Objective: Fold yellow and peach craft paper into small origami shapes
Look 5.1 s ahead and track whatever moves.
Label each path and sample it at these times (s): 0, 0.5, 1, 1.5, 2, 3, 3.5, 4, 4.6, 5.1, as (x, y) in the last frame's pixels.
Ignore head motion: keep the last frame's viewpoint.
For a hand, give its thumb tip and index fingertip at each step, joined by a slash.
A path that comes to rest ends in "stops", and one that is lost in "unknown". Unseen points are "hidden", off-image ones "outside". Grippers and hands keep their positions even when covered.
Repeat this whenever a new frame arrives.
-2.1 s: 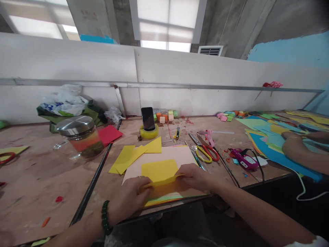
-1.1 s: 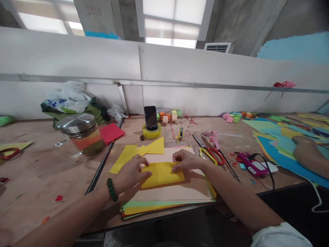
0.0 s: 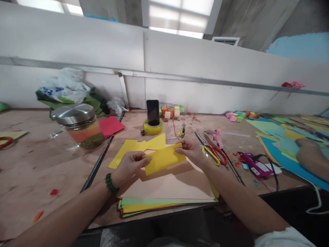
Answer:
yellow square origami paper: (164, 159) (165, 158) (165, 159) (165, 159) (164, 167) (161, 171) (158, 170) (162, 171) (162, 169) (162, 168)
left hand: (153, 158)/(146, 165) (153, 158)/(148, 165) (153, 159)/(147, 166) (152, 158)/(145, 166) (150, 164)/(143, 170) (152, 176)/(161, 176) (154, 184)/(160, 186) (149, 186)/(161, 186) (148, 187)/(160, 185) (170, 215)/(166, 180)
right hand: (175, 150)/(176, 146) (176, 149)/(177, 145) (176, 149)/(177, 145) (175, 149)/(177, 146) (171, 157)/(173, 154) (171, 162)/(164, 165) (164, 181)/(164, 183) unknown

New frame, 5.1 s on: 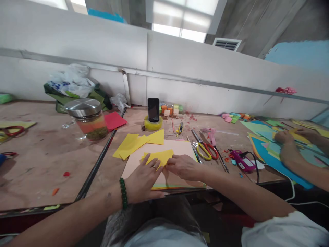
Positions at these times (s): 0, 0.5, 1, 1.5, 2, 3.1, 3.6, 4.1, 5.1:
yellow square origami paper: (160, 159) (159, 161) (159, 162) (159, 160) (159, 161) (163, 165) (160, 157) (159, 156) (157, 152)
left hand: (165, 196)/(163, 169) (156, 201)/(152, 176) (149, 199)/(148, 176) (150, 189)/(149, 175) (142, 168)/(140, 157) (148, 171)/(155, 168) (145, 163)/(149, 168) (155, 172)/(159, 162) (148, 165)/(155, 159)
right hand: (173, 170)/(168, 170) (169, 174)/(161, 173) (186, 174)/(183, 177) (170, 175)/(164, 172) (184, 173)/(178, 175) (177, 162)/(170, 163) (173, 161)/(172, 162) (172, 158)/(165, 156) (183, 154)/(178, 149)

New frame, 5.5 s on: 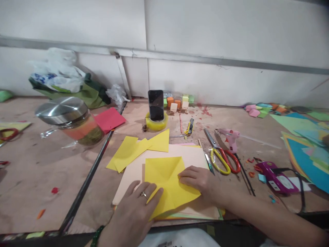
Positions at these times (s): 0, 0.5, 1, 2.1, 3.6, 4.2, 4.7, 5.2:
yellow square origami paper: (168, 183) (167, 173) (166, 173) (164, 182) (160, 170) (159, 172) (158, 172) (166, 181)
left hand: (146, 207)/(163, 192) (145, 180)/(146, 160) (159, 195)/(164, 184) (159, 203)/(168, 193) (144, 190)/(162, 181) (127, 201)/(139, 189) (148, 201)/(161, 189) (152, 216)/(162, 191)
right hand: (188, 189)/(180, 185) (186, 178)/(180, 162) (182, 191)/(176, 187) (185, 187)/(179, 189) (172, 181)/(165, 178) (195, 168)/(188, 170) (182, 175)/(177, 158) (195, 186)/(183, 186)

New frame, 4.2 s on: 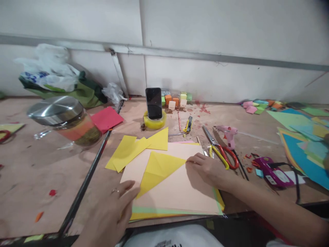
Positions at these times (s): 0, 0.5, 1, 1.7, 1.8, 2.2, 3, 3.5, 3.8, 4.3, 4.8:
yellow square origami paper: (159, 170) (158, 170) (166, 179) (167, 167) (165, 164) (164, 163) (165, 163) (164, 158) (162, 159) (160, 158) (160, 156)
left hand: (127, 201)/(139, 188) (148, 200)/(161, 188) (152, 214)/(162, 189) (143, 176)/(141, 154) (142, 177)/(149, 159) (145, 184)/(162, 173) (148, 169)/(149, 154) (160, 177)/(166, 172) (163, 191)/(162, 177) (156, 180)/(151, 188) (155, 176)/(161, 175)
right hand: (195, 165)/(188, 167) (182, 173)/(176, 157) (195, 183)/(183, 184) (184, 170)/(181, 152) (184, 168)/(180, 150) (176, 179)/(165, 174) (196, 176)/(188, 176) (177, 175)/(173, 173) (178, 179)/(171, 178) (168, 168)/(174, 168) (170, 168)/(174, 168)

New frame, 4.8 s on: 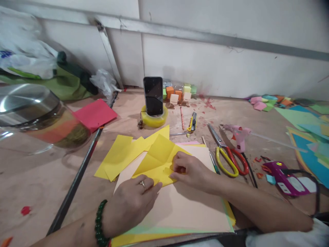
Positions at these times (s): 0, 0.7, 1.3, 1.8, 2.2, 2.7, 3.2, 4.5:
left hand: (156, 190)/(163, 187) (155, 192)/(161, 191) (156, 193)/(155, 202) (153, 190)/(157, 188) (153, 189)/(149, 201) (155, 189)/(163, 187) (155, 194)/(161, 194) (160, 200)/(165, 186)
right hand: (172, 175)/(177, 176) (172, 172)/(176, 174) (172, 171)/(176, 174) (172, 174)/(177, 175) (173, 175)/(177, 176) (173, 174)/(176, 176) (173, 173)/(177, 175) (189, 175)/(187, 161)

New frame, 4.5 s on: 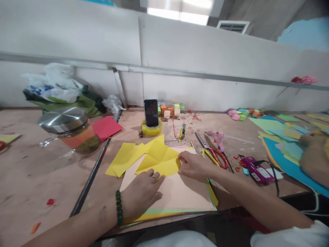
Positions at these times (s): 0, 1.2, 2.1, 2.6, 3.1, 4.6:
yellow square origami paper: (160, 161) (166, 166) (167, 168) (164, 167) stops
left hand: (159, 191)/(163, 181) (158, 188)/(163, 184) (156, 192)/(163, 190) (156, 197)/(163, 198) (156, 196)/(166, 192) (158, 196)/(162, 199)
right hand: (182, 171)/(179, 160) (185, 190)/(170, 184) (179, 188)/(176, 191) (171, 176)/(174, 174) (170, 174)/(174, 173) (183, 171)/(175, 165)

